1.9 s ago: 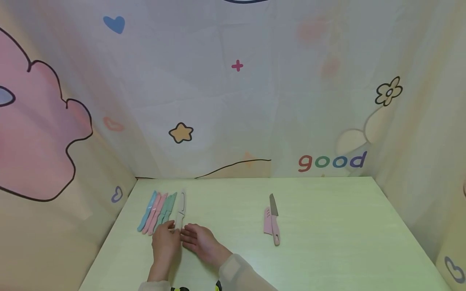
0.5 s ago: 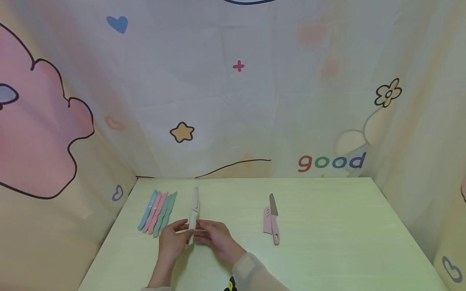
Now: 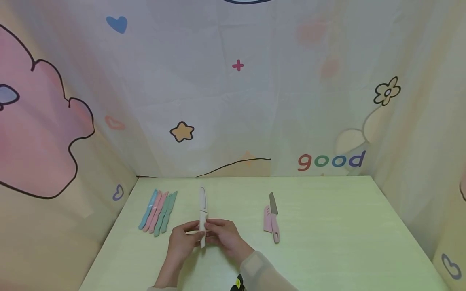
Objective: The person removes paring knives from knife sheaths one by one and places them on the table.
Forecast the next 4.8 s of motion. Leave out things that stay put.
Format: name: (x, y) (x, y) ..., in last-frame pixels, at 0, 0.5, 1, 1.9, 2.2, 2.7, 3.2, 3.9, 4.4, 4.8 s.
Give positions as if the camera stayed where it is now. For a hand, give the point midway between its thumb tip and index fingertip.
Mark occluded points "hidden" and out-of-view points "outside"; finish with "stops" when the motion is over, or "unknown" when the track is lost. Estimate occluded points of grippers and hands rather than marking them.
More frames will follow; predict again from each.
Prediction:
white paring knife: (203, 219) (214, 222) (227, 226) (253, 230) (256, 230) (261, 232) (262, 232) (263, 235) (263, 239) (263, 239)
white knife sheath: (202, 199) (213, 202) (226, 204) (252, 207) (257, 207) (261, 209) (262, 210) (262, 211) stops
left hand: (206, 222) (216, 225) (229, 228) (255, 233) (258, 233) (263, 235) (264, 236) (256, 215) (260, 206) (261, 206)
right hand: (207, 218) (216, 222) (229, 225) (254, 228) (257, 229) (261, 230) (263, 231) (264, 233) (264, 236) (264, 237)

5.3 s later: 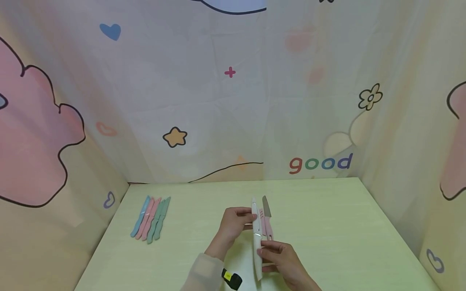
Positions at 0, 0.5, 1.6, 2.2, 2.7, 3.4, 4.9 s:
white paring knife: (257, 242) (254, 247) (255, 256) (255, 257) (255, 258) (259, 253) (269, 231)
white knife sheath: (256, 217) (252, 213) (251, 206) (249, 203) (244, 201) (244, 207) (260, 233)
left hand: (256, 209) (252, 205) (251, 198) (250, 197) (246, 194) (245, 200) (261, 223)
right hand: (258, 239) (256, 245) (256, 255) (256, 257) (256, 259) (260, 253) (269, 231)

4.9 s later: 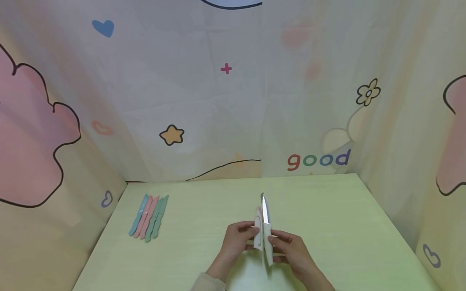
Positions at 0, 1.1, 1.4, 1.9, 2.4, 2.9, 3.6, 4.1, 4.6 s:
white paring knife: (267, 229) (278, 224) (280, 218) (280, 214) stops
white knife sheath: (258, 230) (267, 223) (268, 217) (272, 214) stops
left hand: (259, 221) (267, 220) (268, 212) (271, 210) (273, 212) (274, 215) (272, 214) (272, 215) (271, 208)
right hand: (267, 229) (277, 224) (280, 219) (280, 214) (279, 213) (280, 213) (283, 212) (283, 212) (282, 208)

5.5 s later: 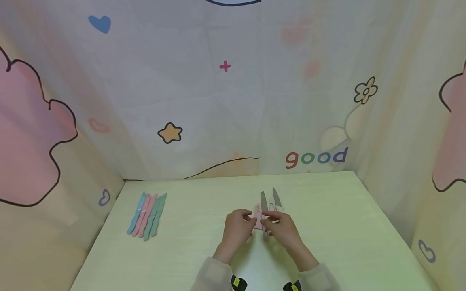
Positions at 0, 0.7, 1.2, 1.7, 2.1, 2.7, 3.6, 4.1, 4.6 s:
left hand: (254, 211) (241, 212) (237, 214) (223, 220) (209, 223) (195, 220) (171, 219) (171, 222) (175, 226)
right hand: (261, 212) (246, 214) (242, 218) (235, 219) (225, 221) (211, 220) (194, 224) (188, 221) (187, 222)

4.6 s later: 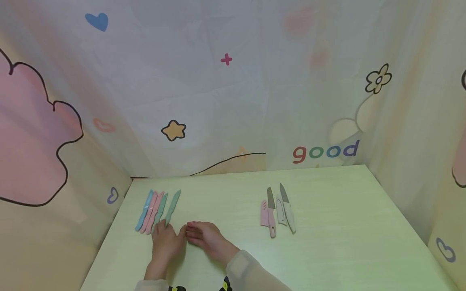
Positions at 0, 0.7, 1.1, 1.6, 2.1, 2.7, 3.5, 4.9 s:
green paring knife with sheath: (172, 210) (179, 214) (180, 216) (180, 216) (179, 219) (186, 219) (209, 219) (239, 222)
left hand: (182, 223) (186, 226) (186, 224) (182, 217) (182, 220) (191, 219) (213, 221) (240, 224)
right hand: (193, 219) (194, 217) (194, 216) (190, 218) (192, 216) (198, 216) (215, 220) (239, 224)

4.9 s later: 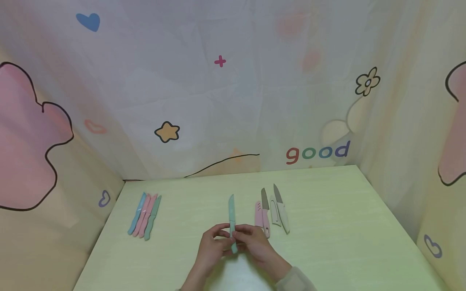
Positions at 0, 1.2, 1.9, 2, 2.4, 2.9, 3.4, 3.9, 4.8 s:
green paring knife with sheath: (233, 223) (246, 224) (249, 227) (250, 227) (248, 230) (250, 230) stops
left hand: (235, 225) (247, 226) (248, 221) (247, 218) (247, 208) (249, 207) stops
right hand: (233, 225) (246, 225) (248, 227) (249, 228) (248, 231) (249, 232) stops

